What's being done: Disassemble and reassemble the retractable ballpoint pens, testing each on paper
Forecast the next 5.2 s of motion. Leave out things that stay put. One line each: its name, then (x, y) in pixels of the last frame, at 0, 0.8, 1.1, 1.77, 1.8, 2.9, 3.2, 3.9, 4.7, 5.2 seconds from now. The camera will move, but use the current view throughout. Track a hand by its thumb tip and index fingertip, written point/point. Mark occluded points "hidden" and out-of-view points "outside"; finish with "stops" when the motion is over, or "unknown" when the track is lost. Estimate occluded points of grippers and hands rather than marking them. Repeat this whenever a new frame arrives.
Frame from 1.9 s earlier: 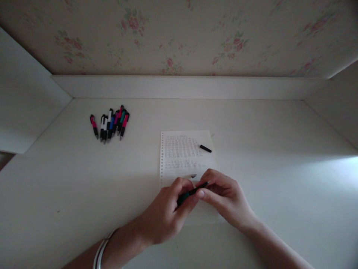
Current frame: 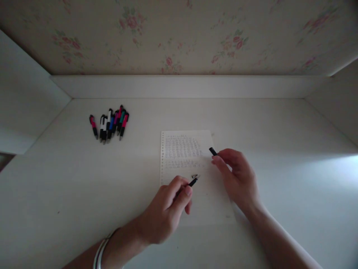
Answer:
green ballpoint pen: (190, 185) (194, 185) (195, 185) (186, 196) (186, 195) (192, 187) (193, 187) (193, 190) stops
black rubber grip sleeve: (213, 152) (215, 170) (212, 173) (196, 187) (194, 187) (196, 183) (197, 184) (199, 186) stops
silver pen tip cone: (194, 176) (194, 176) (194, 176) (194, 176) (194, 176) (206, 175) (206, 177) (205, 182) (206, 182) (203, 185)
left hand: (191, 187)/(191, 200) (191, 186)/(192, 201) (192, 187)/(194, 198) (200, 197)/(198, 187) (199, 195)/(198, 188) (194, 188)/(193, 201) (195, 189)/(196, 199) (197, 192)/(195, 203) stops
right hand: (217, 158)/(217, 155) (220, 167)/(210, 167) (216, 171)/(206, 170) (196, 192)/(191, 190) (196, 191)/(192, 191) (208, 176)/(206, 176) (209, 179)/(207, 176) (206, 181)/(204, 179) (202, 186)/(205, 184) (202, 184)/(202, 171)

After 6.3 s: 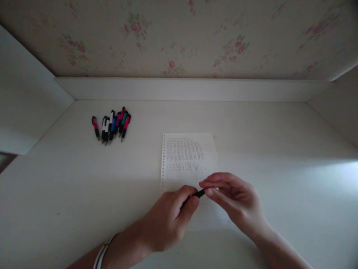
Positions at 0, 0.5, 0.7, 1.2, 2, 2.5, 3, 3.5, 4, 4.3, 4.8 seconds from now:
green ballpoint pen: (195, 195) (195, 195) (196, 195) (195, 194) (194, 197) (213, 198) (210, 197) (263, 163) (254, 194) (255, 193) (257, 212)
black rubber grip sleeve: (200, 194) (199, 192) (199, 192) (198, 192) (202, 188) (216, 181) (213, 182) (217, 180) (221, 179) (223, 178) (226, 186)
silver pen tip cone: (205, 190) (206, 188) (207, 188) (206, 187) (215, 173) (220, 166) (215, 164) (217, 163) (219, 161) (214, 174) (214, 177)
left hand: (198, 199)/(200, 206) (198, 198)/(199, 206) (198, 198)/(198, 208) (197, 196)/(202, 201) (200, 202)/(207, 190) (223, 256)/(225, 231) (218, 248)/(216, 239) (208, 230)/(213, 226) (213, 238)/(210, 241) (204, 237)/(203, 229) (200, 232)/(204, 219)
right hand: (204, 189)/(207, 182) (211, 186)/(210, 171) (209, 187)/(210, 169) (204, 188)/(205, 171) (212, 176)/(214, 166) (220, 169)/(220, 160) (216, 179)/(211, 173) (235, 156)/(240, 156) (223, 167)/(224, 170) (224, 167)/(219, 171) (233, 168)/(225, 183)

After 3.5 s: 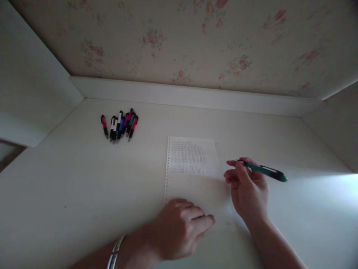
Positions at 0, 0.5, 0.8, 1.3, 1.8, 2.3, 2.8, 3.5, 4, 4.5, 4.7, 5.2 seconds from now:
green ballpoint pen: (261, 169) (251, 195) (249, 194) (246, 205) (243, 188) (200, 172) (196, 171) (195, 171) (208, 187) (197, 206) (196, 209) (255, 196)
black rubber grip sleeve: (219, 184) (223, 183) (226, 182) (236, 192) (238, 181) hidden hidden hidden hidden hidden hidden hidden
silver pen tip cone: (219, 166) (220, 165) (213, 176) (213, 177) (213, 166) (174, 170) (171, 168) (172, 168) (183, 171) (197, 175) (196, 176) hidden
sheet of lined paper: (194, 177) (197, 176) (196, 175) (195, 173) (194, 172) (193, 171) (193, 170) (193, 170) (194, 172) (193, 173) (196, 169) (196, 169)
left hand: (209, 228)/(213, 225) (212, 237)/(209, 239) (205, 235)/(204, 228) (201, 230)/(204, 219) (200, 227)/(204, 218) (201, 228)/(202, 224) (200, 229)/(202, 223) (200, 231)/(202, 223) (199, 230)/(197, 226) (201, 235)/(206, 227) (203, 244)/(205, 235) (202, 243)/(206, 221)
right hand: (236, 162)/(240, 162) (225, 171)/(225, 174) (225, 171)/(220, 175) (235, 172)/(227, 185) (243, 158)/(228, 173) (184, 168)/(185, 170) (183, 167)/(182, 173) (184, 167)/(182, 173) (196, 164)/(191, 170) (189, 184)/(197, 202) (187, 185)/(195, 203) (239, 176)/(236, 168)

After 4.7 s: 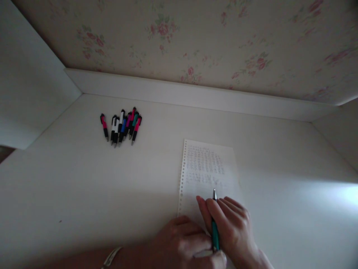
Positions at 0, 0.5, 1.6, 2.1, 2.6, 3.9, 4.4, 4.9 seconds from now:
green ballpoint pen: (215, 233) (286, 221) (267, 170) (269, 174) stops
silver pen tip cone: (214, 194) hidden hidden hidden (278, 195) stops
pink ballpoint pen: (136, 129) (136, 129) (136, 129) (136, 129) (140, 126) (223, 191) (223, 196) (195, 202)
black rubber grip sleeve: hidden hidden hidden hidden hidden (217, 208) (221, 217) (208, 210)
left hand: outside/(223, 261) outside/(223, 242) (175, 174)/(176, 175) (137, 140)/(128, 144) (138, 137)/(134, 143) (220, 207)/(218, 220) (237, 236)/(226, 232) (222, 218)/(211, 216)
right hand: (200, 199)/(209, 220) (260, 191)/(257, 182) (263, 176)/(270, 166) (244, 183)/(239, 179) (244, 184)/(239, 181) (219, 194)/(204, 178) (219, 205)/(203, 197) (227, 197)/(209, 189)

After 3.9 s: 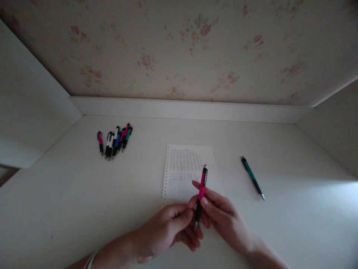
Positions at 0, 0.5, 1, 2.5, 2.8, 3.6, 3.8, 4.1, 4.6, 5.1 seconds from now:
pink ballpoint pen: (201, 194) (199, 198) (174, 205) (165, 215) (164, 212) (169, 205) (169, 206) (170, 200) (168, 196) (170, 199)
silver pen tip cone: (196, 226) (198, 224) (200, 223) (197, 212) (195, 211) (198, 204) (196, 205) (197, 204) (204, 191) (200, 192)
black rubber grip sleeve: (198, 211) (199, 220) (188, 215) (190, 213) (189, 211) (188, 206) (189, 206) (189, 203) (184, 198) (187, 201)
left hand: (196, 209)/(200, 224) (208, 235)/(206, 236) (198, 219)/(193, 221) (184, 206)/(175, 230) (184, 202)/(175, 227) (180, 200)/(179, 221) (181, 202)/(182, 216) (181, 199)/(181, 214) (178, 193)/(176, 215) (180, 196)/(182, 212)
right hand: (200, 198)/(188, 184) (197, 208)/(185, 202) (204, 200)/(191, 194) (195, 219)/(194, 212) (199, 208)/(196, 214) (201, 209)/(196, 200) (199, 205)/(194, 208) (199, 206)/(195, 204) (206, 196)/(203, 192) (202, 193)/(200, 192)

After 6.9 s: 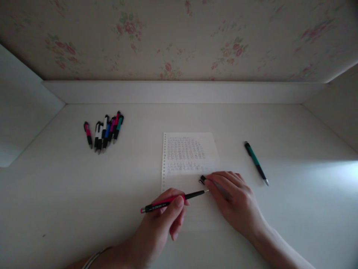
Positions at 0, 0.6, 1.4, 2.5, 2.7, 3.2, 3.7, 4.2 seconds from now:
pink ballpoint pen: (173, 201) (185, 203) (200, 209) (199, 208) (200, 208) (199, 207) (199, 208) (196, 211)
left hand: (181, 195)/(187, 209) (195, 213)/(196, 206) (200, 216)/(200, 229) (202, 220)/(197, 209) (192, 205)/(197, 219) (196, 212)/(197, 224) (200, 216)/(199, 212) (202, 222)/(197, 217)
right hand: (210, 181)/(206, 181) (208, 192)/(202, 200) (210, 189)/(201, 195) (213, 188)/(201, 193) (213, 187)/(202, 192) (213, 188)/(202, 191) (212, 190)/(201, 193) (212, 189)/(200, 188)

